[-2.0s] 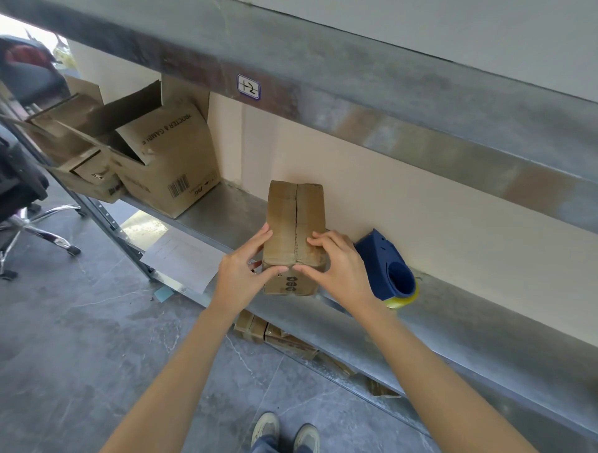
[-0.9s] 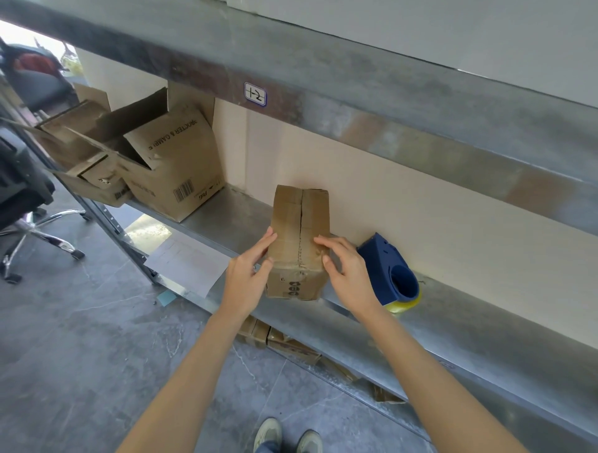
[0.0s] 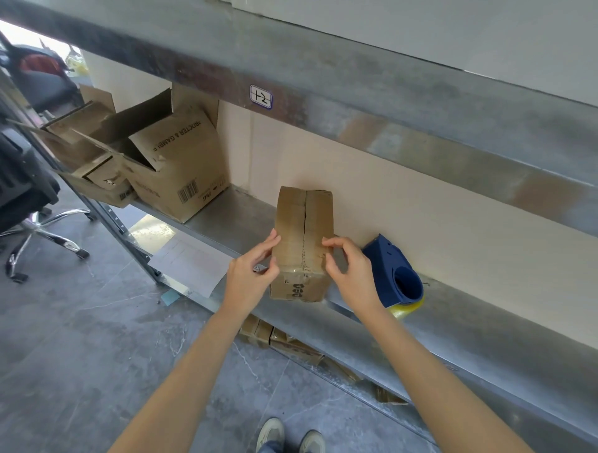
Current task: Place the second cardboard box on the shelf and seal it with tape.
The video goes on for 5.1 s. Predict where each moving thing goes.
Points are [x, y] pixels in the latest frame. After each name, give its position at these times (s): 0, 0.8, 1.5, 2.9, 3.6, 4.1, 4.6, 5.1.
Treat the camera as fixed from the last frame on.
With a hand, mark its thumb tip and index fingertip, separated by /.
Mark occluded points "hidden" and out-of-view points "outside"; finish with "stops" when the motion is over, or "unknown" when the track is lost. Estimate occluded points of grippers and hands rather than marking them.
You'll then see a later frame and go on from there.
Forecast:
small brown cardboard box with shipping label: [303, 243] [304, 243] [303, 246] [290, 246] [305, 240] [307, 237] [302, 240] [309, 242]
left hand: [274, 262]/[280, 238] [292, 273]/[278, 234] [291, 267]/[277, 235] [257, 249]/[247, 219] [291, 221]/[270, 193] [296, 235]/[279, 203] [276, 227]/[268, 212] [305, 248]/[292, 224]
right hand: [327, 256]/[324, 244] [300, 274]/[318, 240] [303, 263]/[318, 234] [323, 251]/[333, 221] [321, 240]/[333, 218] [331, 239]/[337, 216] [335, 260]/[337, 242] [348, 257]/[348, 239]

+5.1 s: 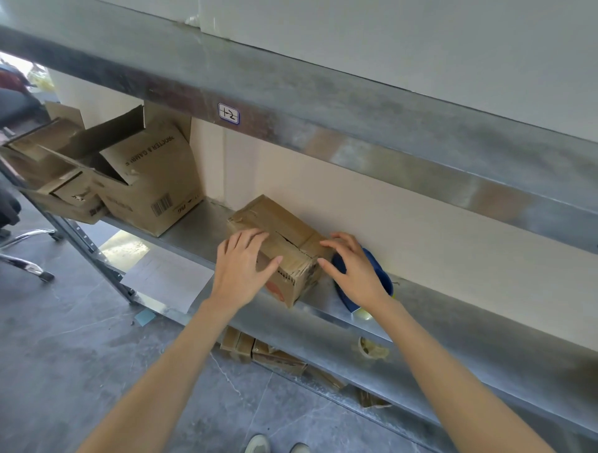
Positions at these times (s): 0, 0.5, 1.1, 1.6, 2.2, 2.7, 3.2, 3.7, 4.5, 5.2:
blue tape dispenser with tape roll: [367, 281] [360, 275] [358, 273] [360, 273] [371, 263] [330, 268] [321, 308] [325, 313] [360, 305] [364, 300]
left hand: [279, 254]/[266, 232] [253, 264]/[230, 229] [248, 278]/[230, 247] [245, 278]/[231, 249] [299, 288]/[287, 257] [277, 260]/[276, 239] [275, 282]/[293, 274] [280, 291]/[294, 281] [268, 275]/[266, 261] [273, 270]/[282, 258]
right hand: [321, 260]/[320, 243] [346, 278]/[355, 252] [349, 277]/[354, 242] [356, 282]/[353, 242] [365, 255]/[360, 235] [321, 276]/[315, 239] [318, 323]/[297, 287] [320, 328]/[299, 294] [354, 318]/[336, 283] [355, 311]/[339, 278]

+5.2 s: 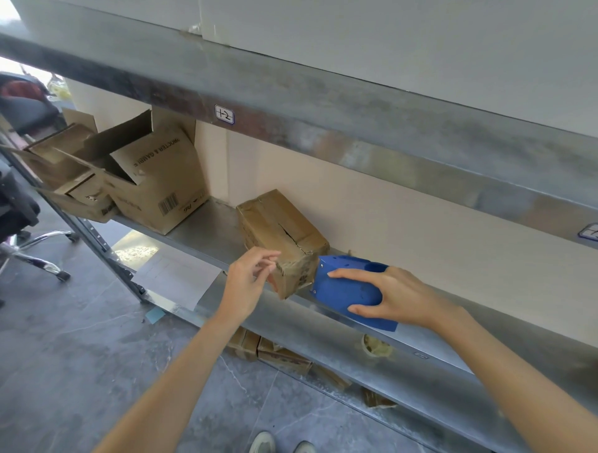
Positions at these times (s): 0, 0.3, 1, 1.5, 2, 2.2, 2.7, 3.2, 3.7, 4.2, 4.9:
small brown cardboard box with shipping label: [282, 241] [282, 241] [281, 237] [280, 237] [280, 234] [278, 237] [267, 238] stops
blue tape dispenser with tape roll: [356, 291] [355, 289] [353, 286] [352, 285] [353, 282] [348, 282] [311, 280] [331, 279] [360, 279] [361, 285] [344, 279]
left hand: [271, 265]/[280, 253] [273, 264]/[282, 250] [273, 265]/[278, 249] [272, 264]/[278, 245] [300, 276]/[283, 246] [289, 276]/[278, 246] [253, 277]/[252, 232] [254, 276]/[248, 230] [257, 277]/[253, 235] stops
right hand: [349, 303]/[332, 271] [349, 302]/[331, 268] [347, 297]/[329, 263] [347, 297]/[327, 263] [347, 294]/[329, 260] [342, 296]/[323, 260] [306, 294]/[283, 263] [329, 293]/[306, 265] [359, 294]/[337, 265] [358, 299]/[337, 265] [321, 290]/[307, 257]

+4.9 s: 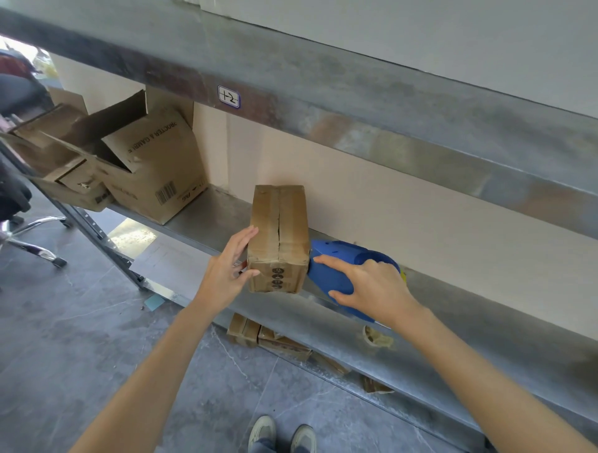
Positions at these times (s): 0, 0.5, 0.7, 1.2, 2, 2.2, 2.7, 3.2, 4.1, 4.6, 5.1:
blue tape dispenser with tape roll: [354, 276] [359, 266] [362, 264] [357, 269] [366, 267] stops
left hand: [261, 271]/[258, 227] [264, 274]/[252, 226] [269, 277]/[257, 231] [270, 278]/[260, 232] [276, 271]/[259, 227] [281, 267]/[261, 229] [274, 262]/[261, 231] [257, 260]/[258, 234] [259, 252]/[254, 234] [266, 251]/[259, 231] [279, 267]/[260, 230]
right hand: [328, 287]/[314, 252] [335, 268]/[336, 237] [345, 269]/[349, 236] [338, 279]/[350, 238] [299, 269]/[302, 228] [297, 269]/[304, 226] [298, 257]/[305, 223] [309, 251]/[310, 224] [315, 250]/[311, 223] [294, 255]/[304, 223] [285, 268]/[298, 230]

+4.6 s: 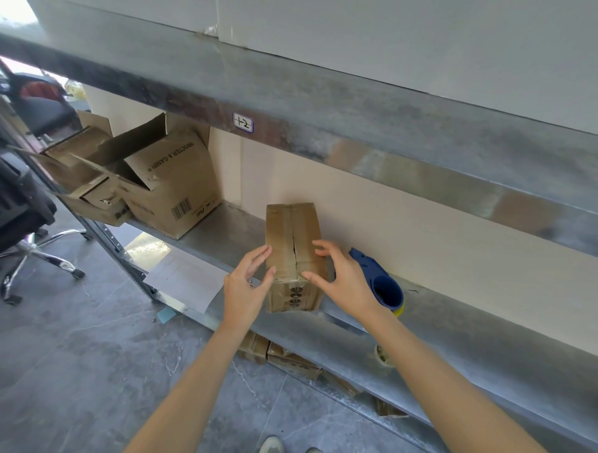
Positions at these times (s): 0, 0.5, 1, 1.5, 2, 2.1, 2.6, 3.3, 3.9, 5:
small brown cardboard box with shipping label: [295, 256] [295, 255] [289, 256] [289, 251] [291, 262] [294, 260] [293, 259] [295, 257] [295, 260] [283, 248]
left hand: [276, 267]/[269, 247] [289, 283]/[271, 246] [262, 276]/[254, 247] [277, 269]/[250, 241] [266, 245]/[252, 223] [273, 242]/[256, 219] [273, 243]/[264, 221] [284, 254]/[277, 226] [285, 250]/[269, 221] [271, 252]/[263, 205]
right hand: [303, 271]/[314, 239] [295, 284]/[308, 246] [304, 295]/[300, 254] [281, 284]/[281, 253] [315, 244]/[326, 227] [313, 243]/[328, 224] [308, 244]/[312, 227] [300, 256]/[303, 231] [305, 249]/[316, 226] [306, 243]/[321, 221]

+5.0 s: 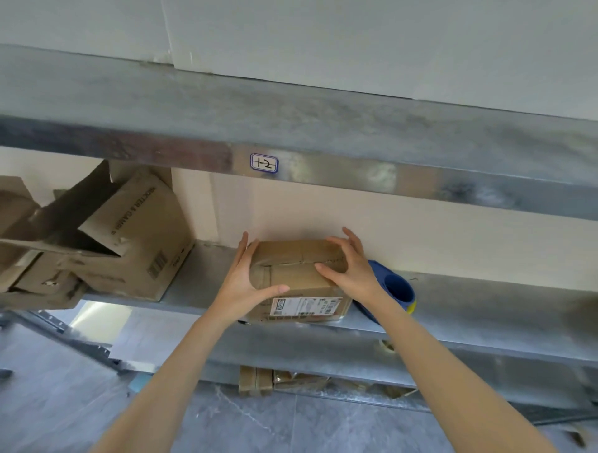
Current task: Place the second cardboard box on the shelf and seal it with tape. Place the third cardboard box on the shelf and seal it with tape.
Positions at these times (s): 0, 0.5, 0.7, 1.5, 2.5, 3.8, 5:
small brown cardboard box with shipping label: [298, 279] [295, 285] [295, 285] [399, 251] outside outside hidden
left hand: [289, 287]/[258, 238] [279, 289]/[252, 252] [275, 291]/[250, 252] [363, 251]/[351, 206] [595, 287]/[548, 255] [525, 274]/[485, 248] [108, 293]/[60, 259]
right hand: [316, 266]/[324, 239] [316, 288]/[330, 253] [317, 285]/[334, 258] [417, 266]/[448, 234] outside [583, 268]/[581, 241] [216, 252]/[214, 215]

